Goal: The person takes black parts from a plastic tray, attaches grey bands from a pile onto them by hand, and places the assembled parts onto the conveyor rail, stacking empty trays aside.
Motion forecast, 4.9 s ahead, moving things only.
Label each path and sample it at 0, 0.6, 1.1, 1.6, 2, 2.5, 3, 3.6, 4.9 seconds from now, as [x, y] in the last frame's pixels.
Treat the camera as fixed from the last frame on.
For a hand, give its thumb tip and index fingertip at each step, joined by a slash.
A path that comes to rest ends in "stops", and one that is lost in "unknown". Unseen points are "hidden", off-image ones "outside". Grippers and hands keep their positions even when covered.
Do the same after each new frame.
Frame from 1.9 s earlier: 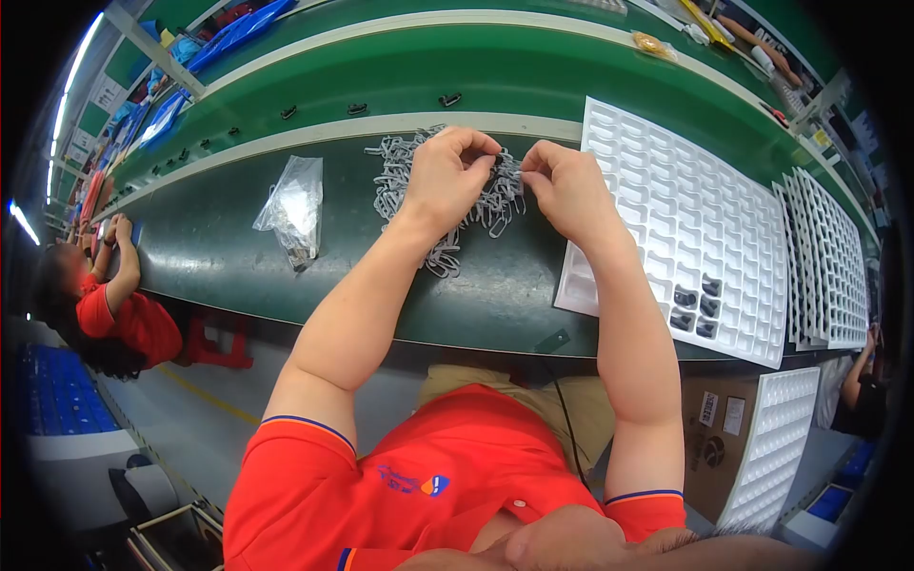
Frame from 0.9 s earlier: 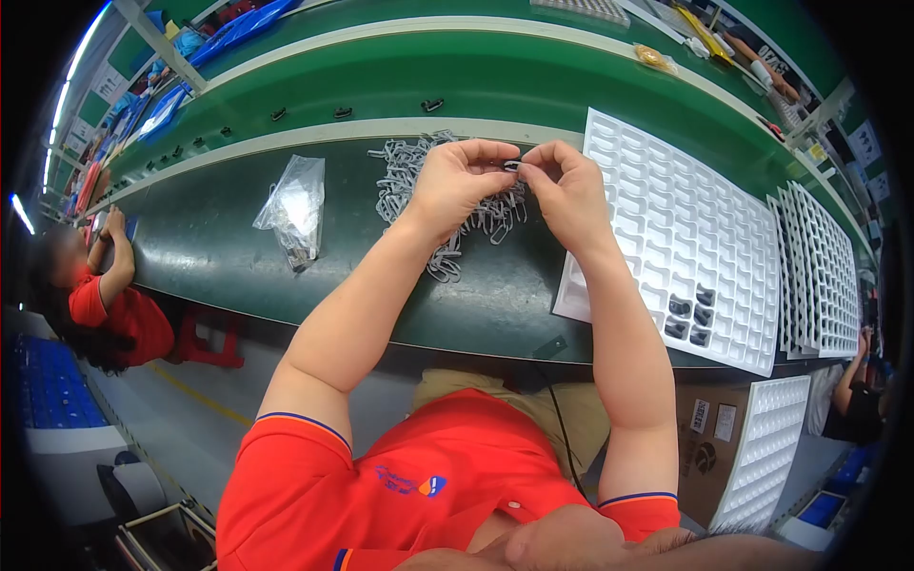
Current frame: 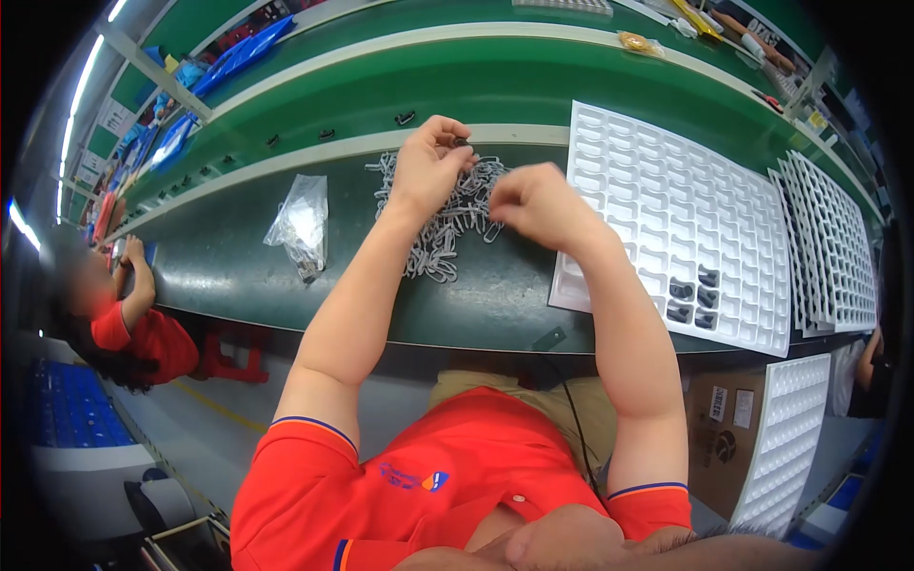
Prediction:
small black plastic part: [460, 143] [465, 110] [421, 113] stops
small black plastic part: [681, 290] [681, 290] [696, 280] [711, 268] [521, 109] [484, 150] [493, 155] [495, 162] hidden
left hand: [471, 155]/[474, 143] [475, 109]/[470, 97] [699, 289]/[704, 283] [703, 270]/[711, 272] [524, 121]/[525, 102] [476, 157]/[478, 145] [492, 168]/[492, 143] [497, 173]/[497, 150] [502, 107]/[506, 100]
right hand: [497, 215]/[497, 205] [488, 236]/[491, 232] [490, 252]/[487, 242] [461, 221]/[461, 205] [505, 170]/[504, 157] [502, 162]/[500, 158] [512, 159]/[513, 153] [507, 161]/[512, 161] [558, 153]/[557, 140]

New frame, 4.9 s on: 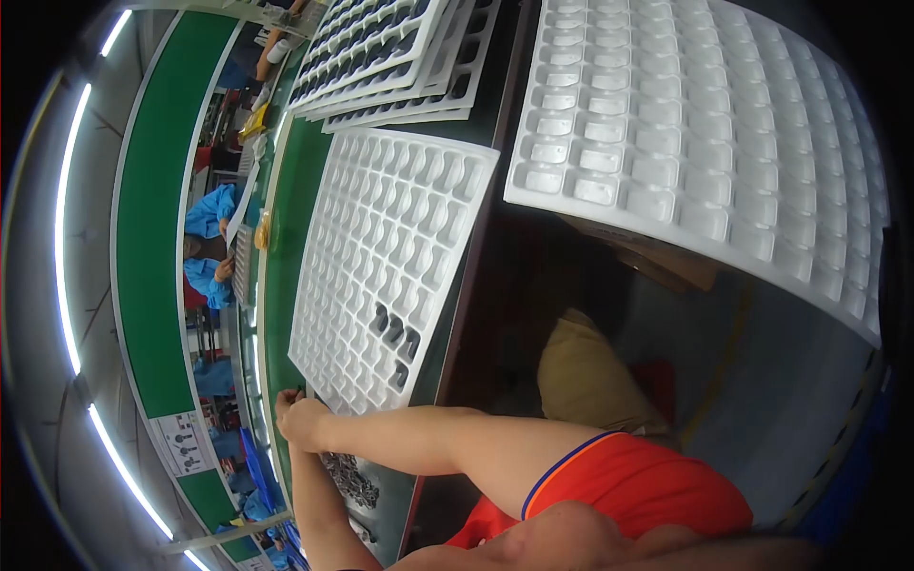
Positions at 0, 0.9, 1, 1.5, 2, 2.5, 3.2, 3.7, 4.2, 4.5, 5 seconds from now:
small black plastic part: [380, 318] [380, 318] [380, 318] [380, 318] [384, 319] [336, 394] [298, 457] [304, 453] [301, 463] stops
left hand: [294, 401]/[291, 394] [571, 500]/[622, 457] [597, 503]/[647, 467] [346, 344]/[342, 329] [373, 328]/[379, 313] [290, 390]/[281, 376] [301, 457]/[298, 452] [309, 457]/[304, 451] stops
right hand: [297, 421]/[294, 413] [301, 432]/[301, 428] [307, 432]/[305, 427] [311, 442]/[305, 430] [306, 434]/[305, 430] [326, 453]/[323, 453] [332, 456]/[332, 455] [321, 455]/[322, 453] [305, 454]/[305, 449] [305, 452]/[306, 446] [311, 450]/[309, 443]

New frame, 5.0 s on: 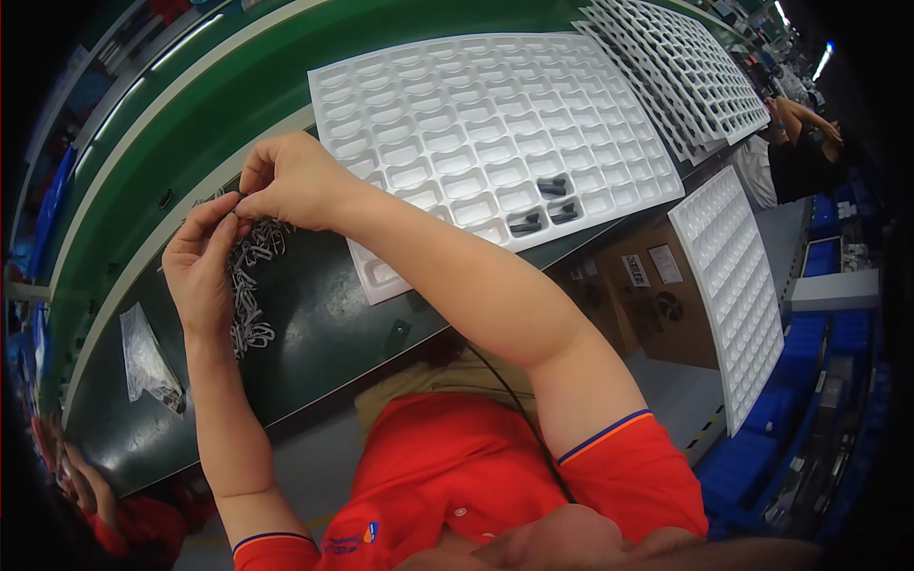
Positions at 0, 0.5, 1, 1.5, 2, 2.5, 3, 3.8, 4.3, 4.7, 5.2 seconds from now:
small black plastic part: [236, 211] [234, 205] [221, 159] [170, 197] [119, 246] [77, 303] stops
small black plastic part: [526, 223] [526, 223] [526, 223] [526, 223] [501, 201] [462, 169] [206, 207] [228, 209] [238, 211] [220, 213] [232, 210]
grey band: [237, 213] [233, 207] [235, 160] hidden hidden hidden hidden hidden hidden hidden hidden
grey band: hidden hidden hidden hidden hidden hidden [225, 238] [235, 205] [239, 206] [246, 194] [234, 208]
left hand: [229, 218]/[232, 196] [225, 218]/[229, 194] [239, 155]/[242, 145] [320, 84]/[314, 81] [534, 228]/[539, 221] [444, 178]/[465, 159] [194, 218]/[193, 205] [227, 222]/[228, 217] [228, 223]/[230, 217] [219, 220]/[219, 202] [234, 224]/[227, 195]
right hand: [246, 204]/[251, 192] [239, 206]/[238, 186] [250, 156]/[266, 120] [277, 193]/[271, 183] [277, 166]/[281, 166] [255, 245]/[250, 240] [237, 243]/[228, 236] [240, 198]/[235, 191] [243, 200]/[240, 194] [255, 182]/[248, 173] [243, 200]/[250, 195]

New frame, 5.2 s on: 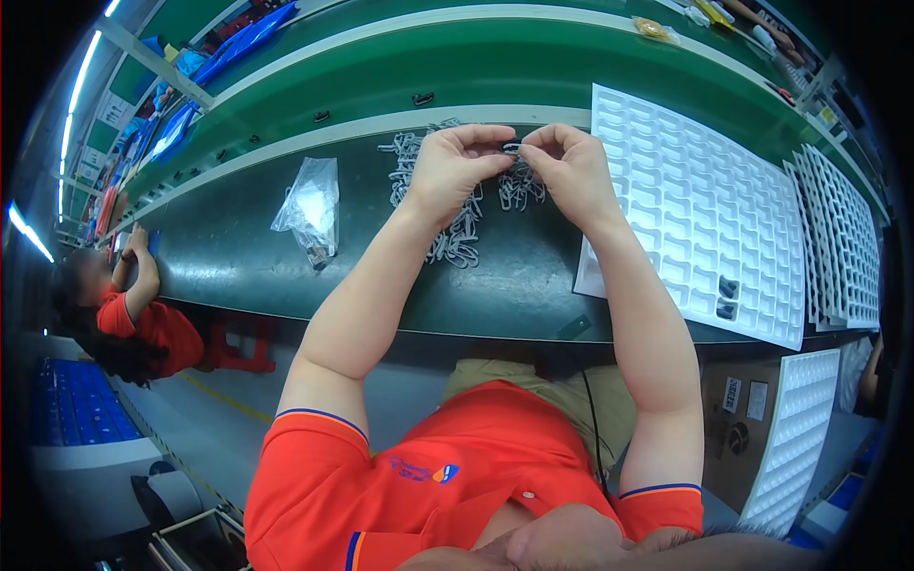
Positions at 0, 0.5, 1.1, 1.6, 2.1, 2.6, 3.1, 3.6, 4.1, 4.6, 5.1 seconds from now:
small black plastic part: [510, 147] [511, 153] [508, 147] [495, 109] [489, 85] [471, 86] [454, 88] stops
small black plastic part: [728, 287] [728, 287] [728, 287] [728, 287] [728, 287] [728, 287] [731, 294] [735, 221] [510, 125] [524, 136] [531, 137]
grey band: [513, 147] [514, 153] [516, 147] [511, 110] hidden hidden hidden hidden hidden hidden hidden
left hand: [510, 159]/[511, 134] [509, 155]/[515, 140] [506, 156]/[519, 143] [506, 118]/[524, 104] [502, 89]/[499, 80] [693, 174]/[699, 164] [731, 291]/[733, 293] [731, 217]/[747, 217] [503, 125]/[502, 114] [525, 149]/[522, 126] [523, 146]/[532, 130]
right hand: [524, 147]/[528, 147] [520, 147]/[525, 146] [518, 151]/[525, 134] [563, 184]/[562, 176] [570, 189]/[561, 185] [536, 143]/[535, 136] [564, 150]/[559, 147] [562, 134]/[556, 130] [558, 125]/[553, 119] [539, 136]/[542, 136] [534, 138]/[542, 127]

